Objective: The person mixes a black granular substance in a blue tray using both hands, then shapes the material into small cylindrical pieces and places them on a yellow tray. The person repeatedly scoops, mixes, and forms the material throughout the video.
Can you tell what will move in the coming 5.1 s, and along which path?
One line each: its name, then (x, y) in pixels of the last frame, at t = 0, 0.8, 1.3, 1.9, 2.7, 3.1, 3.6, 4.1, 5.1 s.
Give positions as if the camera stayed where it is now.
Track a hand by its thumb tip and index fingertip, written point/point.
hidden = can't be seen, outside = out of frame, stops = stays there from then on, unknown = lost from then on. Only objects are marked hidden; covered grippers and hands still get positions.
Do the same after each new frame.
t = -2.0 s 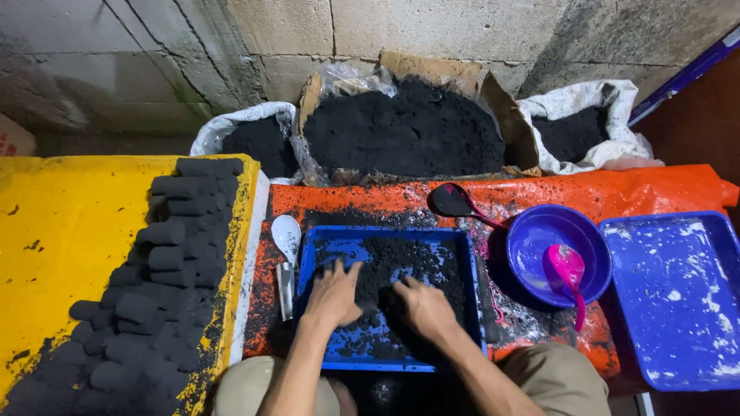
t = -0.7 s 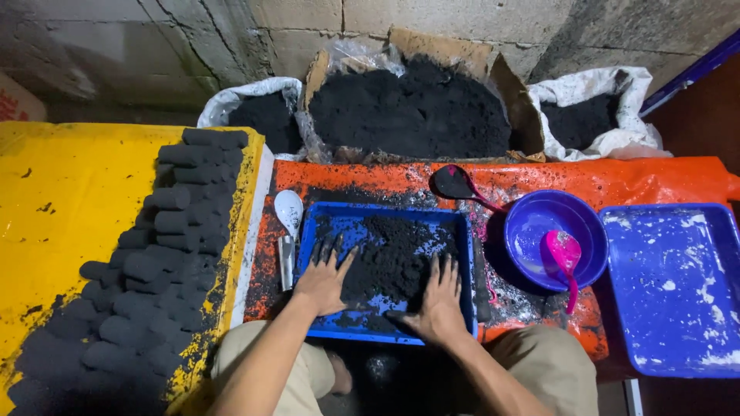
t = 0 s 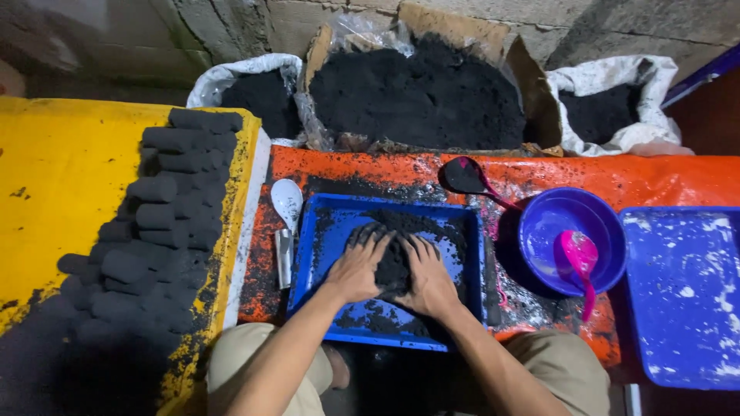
black granular mixture: (393, 263) (392, 259) (401, 263) (408, 264) (406, 264) (406, 265) (406, 266) (396, 260) (404, 293)
left hand: (394, 291)/(392, 232) (382, 284)/(392, 235) (383, 273)/(388, 240) (375, 259)/(385, 231) (373, 246)/(382, 227) (385, 248)/(386, 227) (376, 250)/(378, 240) (390, 262)/(391, 230) (392, 354)/(366, 280)
right hand: (384, 298)/(398, 235) (388, 279)/(398, 241) (412, 273)/(417, 251) (439, 259)/(435, 240) (434, 249)/(433, 239) (435, 243)/(429, 239) (432, 249)/(433, 246) (393, 288)/(396, 245) (418, 346)/(440, 277)

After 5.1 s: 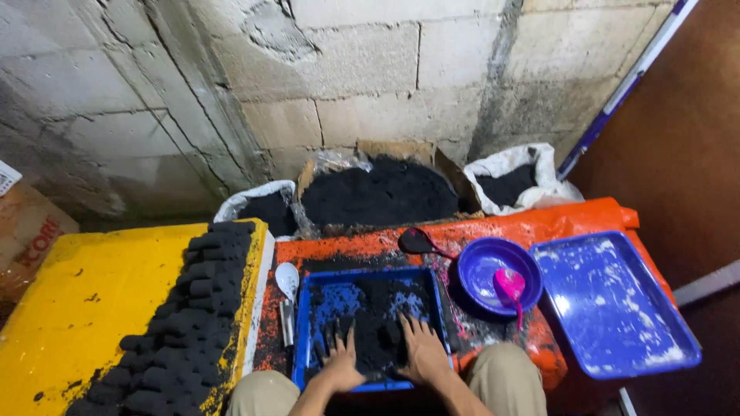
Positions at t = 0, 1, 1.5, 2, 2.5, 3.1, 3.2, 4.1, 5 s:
black granular mixture: (378, 329) (380, 334) (376, 331) (379, 328) (381, 325) (385, 317) (384, 314) (382, 308) (382, 309)
left hand: (375, 380)/(350, 326) (354, 356)/(370, 328) (376, 357)/(351, 328) (365, 358)/(373, 322) (357, 341)/(376, 321) (366, 341)/(378, 319) (367, 333)/(376, 320) (359, 321)/(366, 292) (358, 312)/(368, 293)
right hand: (395, 373)/(401, 312) (404, 348)/(393, 328) (381, 370)/(396, 317) (374, 364)/(378, 316) (394, 343)/(383, 329) (395, 311)/(394, 303) (391, 307)/(391, 298) (372, 303)/(388, 299) (399, 299)/(399, 306)

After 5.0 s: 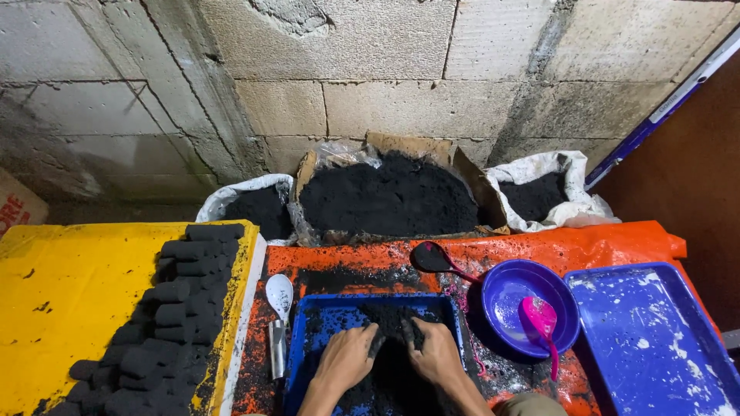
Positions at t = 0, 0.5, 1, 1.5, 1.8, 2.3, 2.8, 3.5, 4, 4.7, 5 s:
black granular mixture: (393, 347) (393, 348) (396, 349) (379, 353) (379, 351) (397, 357) (402, 350) (400, 360) (390, 359) stops
left hand: (364, 349)/(376, 323) (362, 355)/(375, 325) (369, 351)/(378, 325) (346, 355)/(360, 331) (344, 355)/(358, 331) (363, 374)/(383, 347) (410, 402)/(395, 375) (374, 367)/(383, 355) (357, 370)/(364, 322) (339, 365)/(362, 339) (340, 361)/(360, 331)
right hand: (416, 337)/(415, 348) (408, 340)/(407, 307) (415, 340)/(396, 323) (375, 403)/(376, 335) (397, 369)/(380, 351) (416, 335)/(416, 314) (415, 332)/(412, 316) (411, 350)/(409, 335) (412, 356)/(417, 320) (423, 366)/(410, 329) (417, 360)/(406, 331)

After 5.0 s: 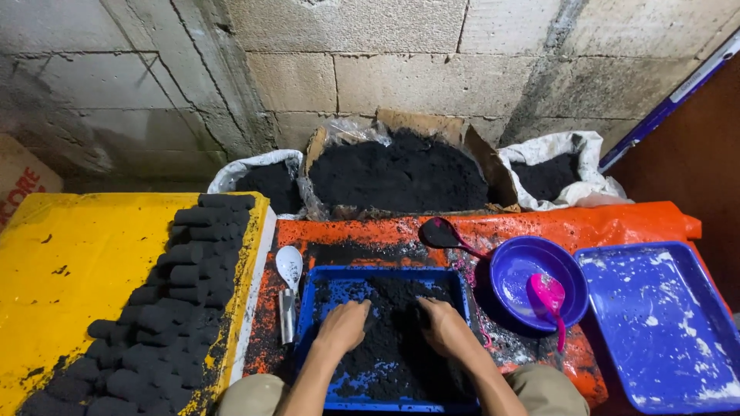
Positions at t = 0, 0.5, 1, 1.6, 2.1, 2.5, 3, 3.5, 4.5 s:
black granular mixture: (394, 326) (397, 324) (397, 326) (398, 326) (395, 324) (378, 325) (387, 324) (382, 326) (404, 337)
left hand: (348, 326)/(368, 299) (351, 325)/(370, 302) (359, 325)/(367, 320) (357, 322)/(373, 307) (362, 326)/(375, 298) (355, 317)/(357, 288) (377, 322)/(343, 292) (379, 327)/(375, 293) (386, 320)/(385, 311)
right hand: (424, 327)/(413, 299) (433, 320)/(418, 290) (431, 328)/(417, 316) (420, 321)/(420, 306) (408, 321)/(416, 290) (364, 373)/(379, 305) (394, 319)/(420, 282) (378, 368)/(385, 296) (425, 340)/(419, 309)

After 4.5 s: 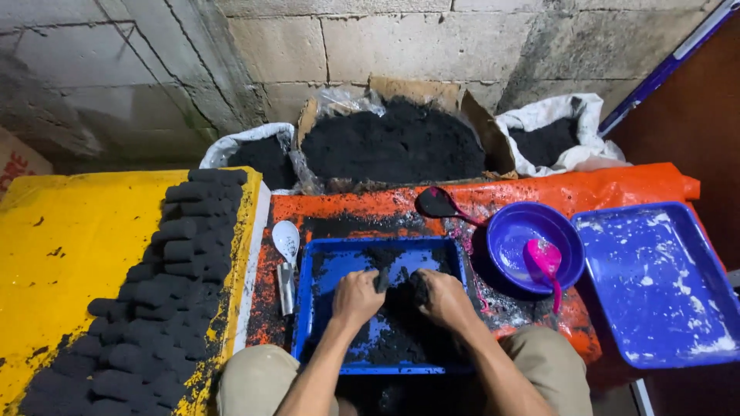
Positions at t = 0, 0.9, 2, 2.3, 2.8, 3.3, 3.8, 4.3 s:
left hand: (382, 287)/(381, 278) (355, 298)/(364, 278) (349, 292)/(363, 263) (353, 289)/(361, 266) (362, 293)/(370, 269) (356, 303)/(359, 270) (401, 352)/(382, 282) (372, 328)/(387, 291)
right hand: (421, 304)/(414, 276) (427, 290)/(418, 266) (419, 286)/(412, 261) (422, 283)/(418, 258) (418, 265)/(417, 262) (422, 285)/(420, 263) (394, 340)/(399, 280) (400, 323)/(401, 297)

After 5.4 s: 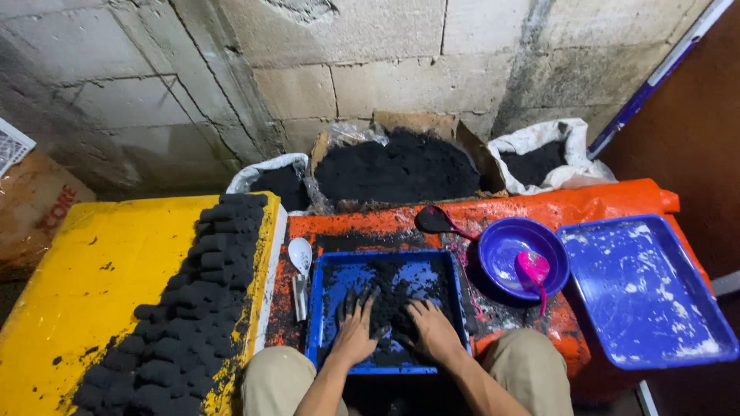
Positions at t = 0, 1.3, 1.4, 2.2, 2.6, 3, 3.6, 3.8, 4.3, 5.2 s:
black granular mixture: (390, 312) (394, 297) (392, 298) (393, 302) stops
left hand: (385, 329)/(375, 289) (356, 301)/(366, 271) (360, 299)/(367, 269) (376, 298)/(378, 280) (360, 297)/(376, 275) (362, 300)/(372, 274) (364, 301)/(377, 274) (363, 299)/(379, 276) (363, 295)/(376, 272) (359, 302)/(378, 276)
right hand: (404, 340)/(405, 305) (410, 289)/(413, 273) (414, 287)/(409, 268) (403, 292)/(405, 288) (405, 291)/(411, 289) (404, 290)/(407, 287) (417, 289)/(414, 267) (417, 293)/(419, 272) (411, 292)/(413, 275) (409, 297)/(414, 271)

